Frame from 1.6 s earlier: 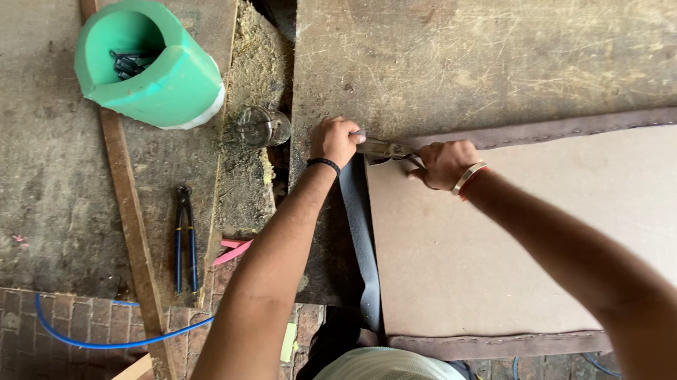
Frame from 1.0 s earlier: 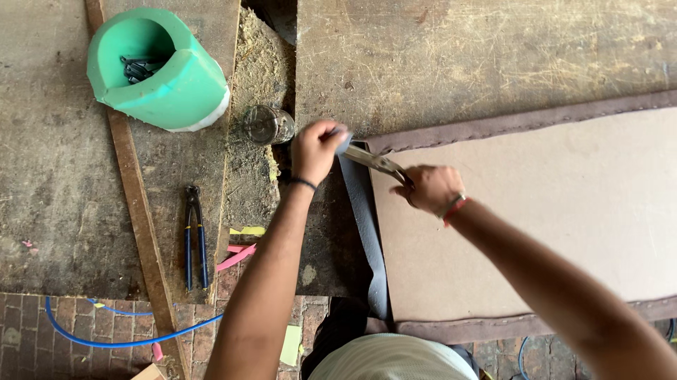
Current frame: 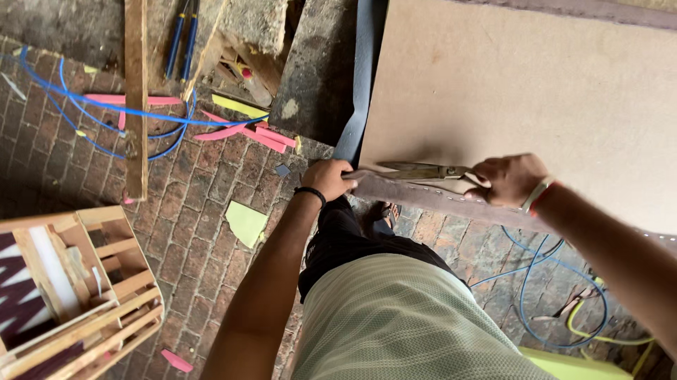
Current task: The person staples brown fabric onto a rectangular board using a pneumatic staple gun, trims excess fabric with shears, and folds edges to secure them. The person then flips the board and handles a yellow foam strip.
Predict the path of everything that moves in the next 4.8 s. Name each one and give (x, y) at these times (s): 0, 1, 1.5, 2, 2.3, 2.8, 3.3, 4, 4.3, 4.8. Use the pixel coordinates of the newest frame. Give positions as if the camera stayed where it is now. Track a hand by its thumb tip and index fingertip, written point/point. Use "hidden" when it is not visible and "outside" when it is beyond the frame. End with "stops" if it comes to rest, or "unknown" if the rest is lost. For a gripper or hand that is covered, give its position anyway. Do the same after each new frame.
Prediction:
large metal shears: (439, 172) (378, 127) (377, 129) (385, 135) (366, 168) (332, 187) (343, 193) (321, 246) (319, 228) (324, 226)
small grey fabric scrap: hidden hidden hidden hidden (337, 155) (329, 155) (310, 156) (291, 156) stops
left hand: (355, 184)/(350, 174) (352, 155)/(349, 155) (349, 155)/(345, 154) (344, 142)/(341, 141) (343, 144)/(340, 140) (341, 144)/(339, 142) (292, 150)/(285, 134) (327, 184)/(322, 190) stops
right hand: (465, 197)/(472, 176) (423, 106)/(419, 87) (417, 107)/(414, 89) (425, 133)/(426, 116) (393, 184)/(401, 162) (354, 210)/(375, 201) (339, 225)/(345, 240) (316, 280)/(319, 295) (316, 253)/(322, 269) (326, 252)/(334, 265)

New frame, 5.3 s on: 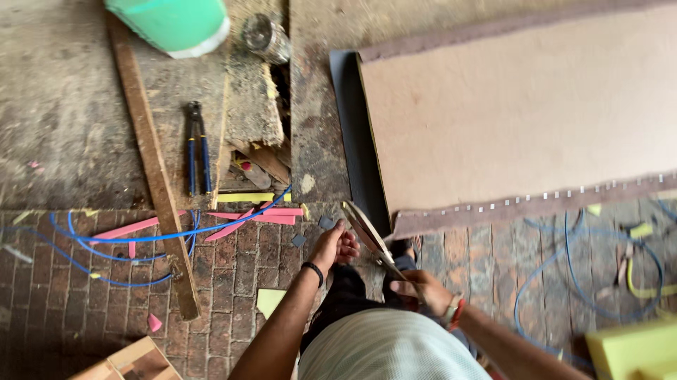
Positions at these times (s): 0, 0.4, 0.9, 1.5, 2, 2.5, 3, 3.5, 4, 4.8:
large metal shears: (379, 250) (363, 181) (257, 130) (205, 113) (217, 126) stops
blue air hose: (566, 253) (566, 253) (566, 253) (566, 253) (566, 253) (566, 253) (566, 253) (566, 253) (566, 253) outside
left hand: (341, 220)/(354, 238) (380, 198)/(386, 203) (270, 138)/(266, 143) (248, 131)/(239, 118) (417, 273)/(420, 271) outside outside outside outside (540, 355)/(541, 349)
right hand: (392, 283)/(394, 291) (374, 215)/(376, 225) (378, 195)/(375, 195) (388, 241)/(384, 241) (410, 370)/(405, 367) outside outside outside outside outside

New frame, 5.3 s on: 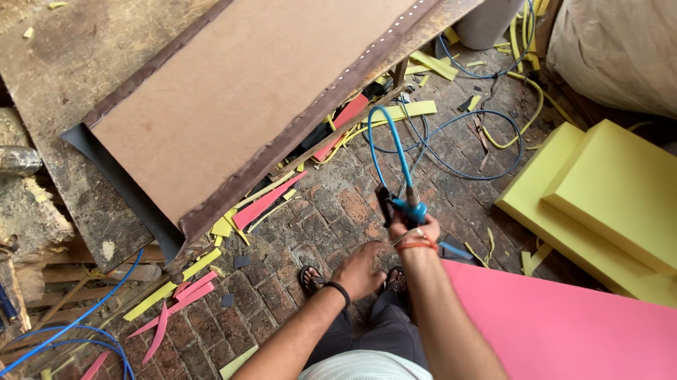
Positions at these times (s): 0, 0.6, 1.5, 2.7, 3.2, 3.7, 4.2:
blue pneumatic staple gun: (407, 209) (319, 199) (364, 235) (434, 120) (476, 88) (340, 127) (235, 120)
rectangular board with brown fabric: (254, 84) (254, 84) (254, 84) (254, 84) (254, 84) (254, 84) (263, 53)
blue air hose: (376, 132) (286, 97) (408, 194) (464, 136) (489, 69) (433, 128) (339, 155)
left hand: (385, 272)/(379, 243) (343, 211)/(336, 205) (350, 237)/(348, 240) (414, 125)/(407, 137) (445, 110)/(432, 118) (326, 140)/(313, 132) (156, 217)/(170, 220)
right hand: (421, 209)/(413, 202) (347, 200)/(333, 191) (455, 233)/(452, 236) (446, 149)/(445, 149) (477, 97)/(455, 74) (358, 145)/(348, 137) (276, 134)/(263, 118)

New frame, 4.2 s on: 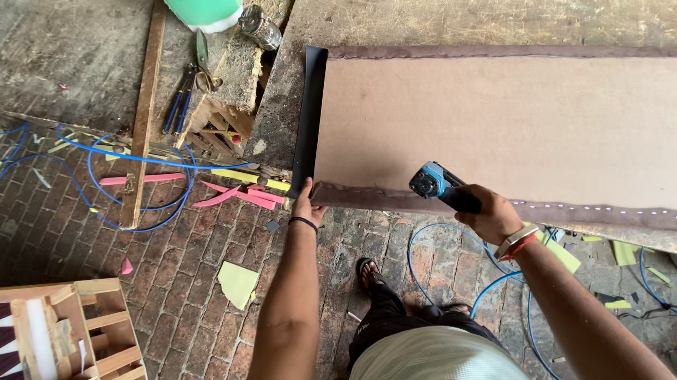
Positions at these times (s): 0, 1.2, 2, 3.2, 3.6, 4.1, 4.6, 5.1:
blue pneumatic staple gun: (444, 188) (484, 212) (484, 212) (496, 199) (377, 219) (433, 188) (441, 199) (441, 199)
rectangular board with brown fabric: (508, 132) (447, 210) stops
blue air hose: (487, 285) (562, 290) (562, 290) (558, 343) (503, 343) (518, 328) (517, 307) (516, 289)
left hand: (311, 174)/(314, 179) (330, 223)/(327, 222) (367, 215)/(379, 227) (379, 224)/(362, 196) (384, 224)/(363, 191) (342, 214)/(368, 207) (346, 241)/(363, 229) (370, 235)/(353, 211)
right hand: (456, 216)/(458, 191) (379, 228)/(386, 217) (347, 227)/(357, 239) (491, 218)/(521, 189) (390, 233)/(398, 230) (434, 209)/(448, 174) (356, 244)/(373, 257) (365, 244)/(373, 249)

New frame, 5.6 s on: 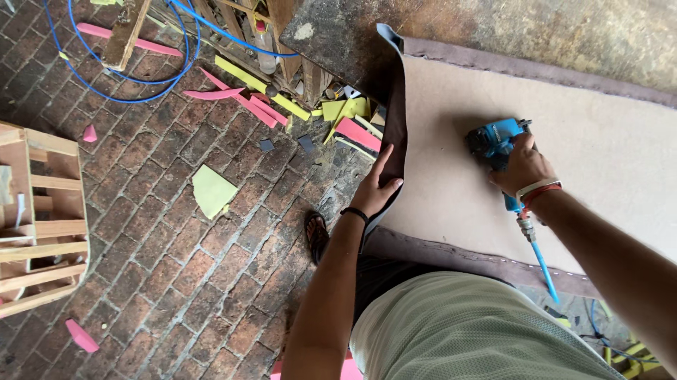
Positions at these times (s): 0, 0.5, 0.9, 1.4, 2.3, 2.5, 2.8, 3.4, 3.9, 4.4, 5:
blue pneumatic staple gun: (506, 153) (425, 149) (447, 149) (468, 154) (468, 154) (468, 154) (468, 154) (468, 154) (470, 141) (423, 206) (399, 226)
blue air hose: (545, 269) (564, 255) (578, 263) (513, 256) (513, 256) (513, 256) (513, 256) (513, 256) (513, 256) (577, 255) (574, 266)
left hand: (403, 182)/(391, 145) (409, 177)/(392, 138) (407, 190)/(383, 143) (351, 237)/(364, 223) (373, 219)/(372, 213) (368, 219)/(358, 203) (363, 225)/(356, 206) (363, 220)/(370, 212) (375, 223)/(370, 212) (378, 220)/(368, 207) (378, 219)/(370, 203)
right hand: (487, 176)/(524, 140) (425, 167)/(440, 171) (439, 169)/(457, 155) (376, 223)/(341, 208) (359, 225)/(357, 226) (373, 226)/(368, 228) (370, 208)/(384, 239) (371, 225)/(389, 236) (467, 181)/(485, 136) (448, 225)/(441, 212) (426, 241)/(427, 227)

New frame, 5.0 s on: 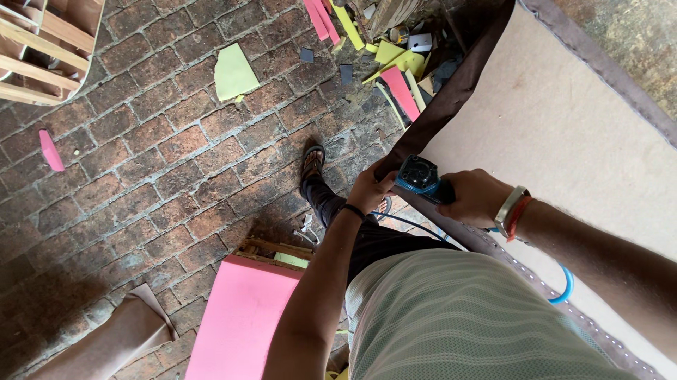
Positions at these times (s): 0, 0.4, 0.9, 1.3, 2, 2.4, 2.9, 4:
blue pneumatic staple gun: (426, 182) (451, 167) (529, 164) (529, 164) (533, 149) (466, 127) (455, 139) (428, 168)
blue air hose: (568, 285) (579, 298) hidden hidden (523, 267) (593, 264) (602, 274) (593, 289)
left hand: (396, 174)/(393, 158) (393, 176)/(389, 161) (389, 129)/(421, 139) (400, 142)/(420, 153) (422, 160)/(416, 124) (426, 162)/(414, 121) (433, 171)/(419, 118) (400, 167)/(406, 144)
right hand: (439, 209)/(445, 199) (455, 200)/(460, 187) (440, 176)/(440, 175) (423, 162)/(431, 185) (500, 176)/(539, 150) (454, 153)/(467, 160) (445, 163)/(459, 170) (431, 195)/(447, 199)

